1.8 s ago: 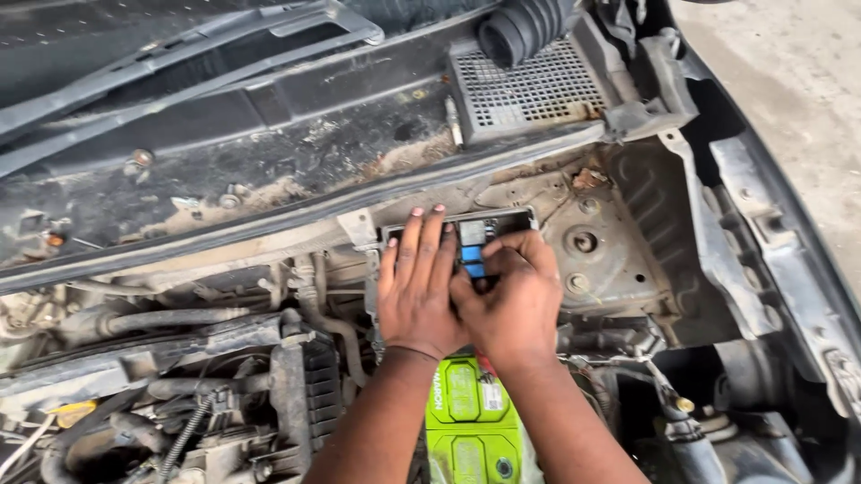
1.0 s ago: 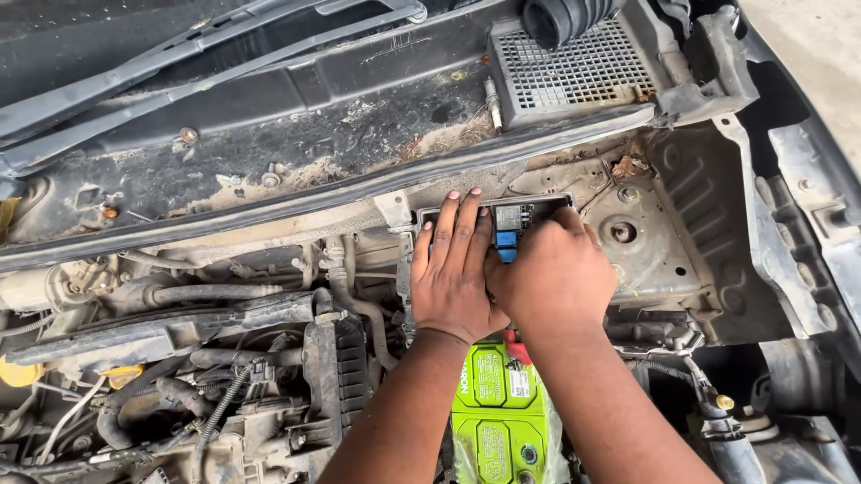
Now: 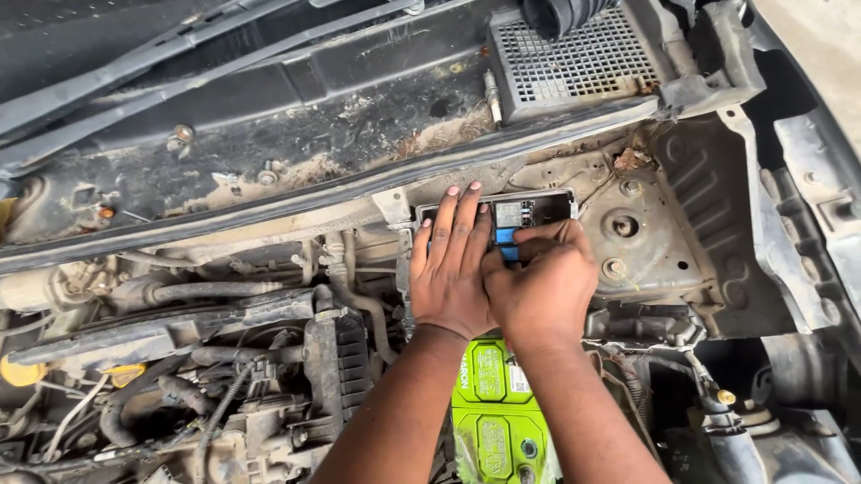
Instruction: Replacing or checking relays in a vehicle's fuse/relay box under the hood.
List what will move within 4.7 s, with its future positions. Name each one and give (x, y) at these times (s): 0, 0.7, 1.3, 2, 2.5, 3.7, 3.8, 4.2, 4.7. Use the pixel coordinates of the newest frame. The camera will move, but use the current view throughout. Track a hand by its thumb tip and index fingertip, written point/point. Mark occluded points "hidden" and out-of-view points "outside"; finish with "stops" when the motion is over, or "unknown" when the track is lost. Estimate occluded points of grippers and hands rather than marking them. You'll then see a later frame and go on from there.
small blue relay: (510, 253) (508, 255) (513, 289) (586, 343) (587, 242) (565, 225) (559, 221) (533, 228) (531, 241)
left hand: (503, 264)/(483, 207) (503, 263)/(486, 209) (504, 264)/(485, 209) (521, 268)/(490, 214) (525, 269)/(490, 214) (517, 263)/(486, 209) (514, 264)/(484, 208) stops
right hand: (500, 252)/(515, 256) (499, 261)/(509, 261) (484, 257)/(499, 265) (601, 323)/(593, 313) (616, 237)/(576, 222) (578, 234)/(558, 208) (567, 239)/(574, 206) (536, 255)/(536, 219) (537, 256)/(545, 217)

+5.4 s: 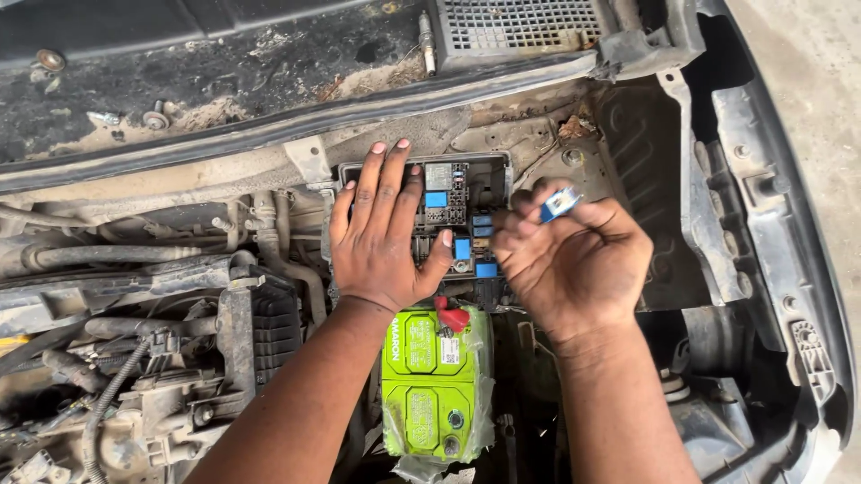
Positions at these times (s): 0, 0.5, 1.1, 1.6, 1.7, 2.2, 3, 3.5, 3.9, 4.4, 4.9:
small blue relay: (558, 204) (587, 304) (541, 200) (521, 219) (516, 215) (499, 209) (510, 209) (523, 205) (528, 195) (522, 186) (540, 207)
left hand: (448, 229)/(414, 172) (450, 232)/(415, 170) (451, 230)/(416, 169) (452, 230)/(417, 171) (452, 231)/(417, 170) (459, 230)/(420, 170) (456, 226)/(419, 169) (463, 222)/(426, 173) stops
right hand: (588, 203)/(549, 196) (620, 281)/(576, 295) (578, 193)/(536, 183) (544, 230)/(517, 177) (521, 225)/(507, 175) (483, 208)/(477, 198) (496, 204)/(513, 186) (509, 212)/(522, 197) (513, 206)/(525, 186) (504, 199)/(520, 180) (568, 191)/(511, 157)

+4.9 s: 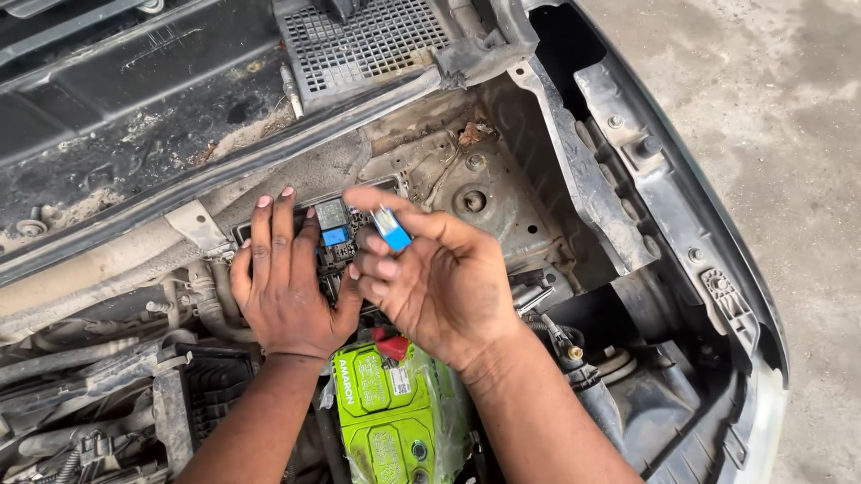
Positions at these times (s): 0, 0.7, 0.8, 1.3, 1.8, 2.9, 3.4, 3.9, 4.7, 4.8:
small blue relay: (393, 233) (384, 218) (382, 246) (393, 228) (385, 216) (376, 232) (373, 231) (372, 221) stops
right hand: (412, 211)/(352, 193) (391, 237)/(385, 195) (387, 251)/(379, 213) (387, 241)/(389, 206) (386, 234)/(391, 200) (377, 241)/(381, 210) (371, 244)/(371, 212) (366, 237)/(368, 208) (364, 235)/(375, 210) (366, 234)/(376, 210)

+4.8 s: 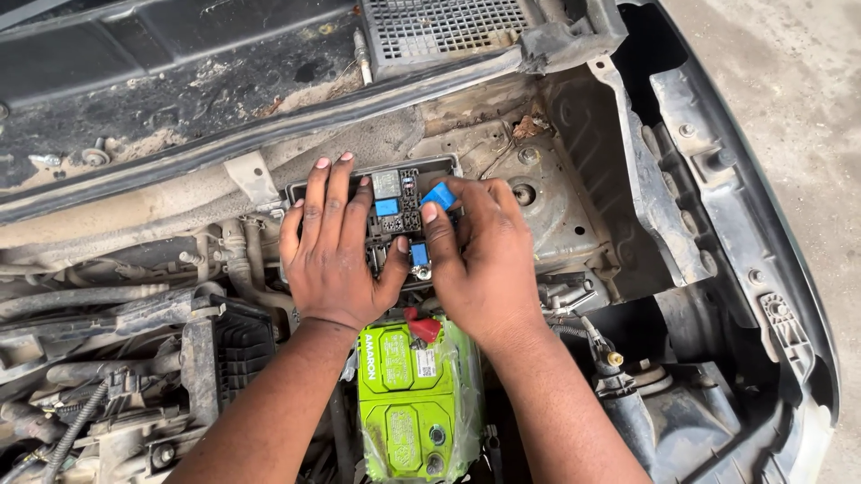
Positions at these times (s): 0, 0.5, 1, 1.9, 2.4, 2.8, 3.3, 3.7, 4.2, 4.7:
small blue relay: (439, 198) (439, 210) (439, 211) (437, 205) (443, 203) (440, 191) (437, 189) (456, 240) (439, 244) hidden
left hand: (399, 242)/(365, 191) (395, 243)/(359, 190) (395, 249)/(361, 194) (397, 248)/(362, 194) (396, 248)/(359, 201) (395, 250)/(358, 198) (397, 247)/(362, 199) (401, 244)/(366, 196) (396, 241)/(367, 192) (377, 239)/(364, 189)
right hand: (432, 212)/(444, 191) (435, 218)/(442, 205) (435, 218)/(445, 207) (430, 220)/(438, 189) (436, 224)/(440, 192) (432, 209)/(440, 172) (453, 195)/(431, 164) (455, 209)/(435, 201) (395, 243)/(421, 219) (376, 232)/(404, 221)

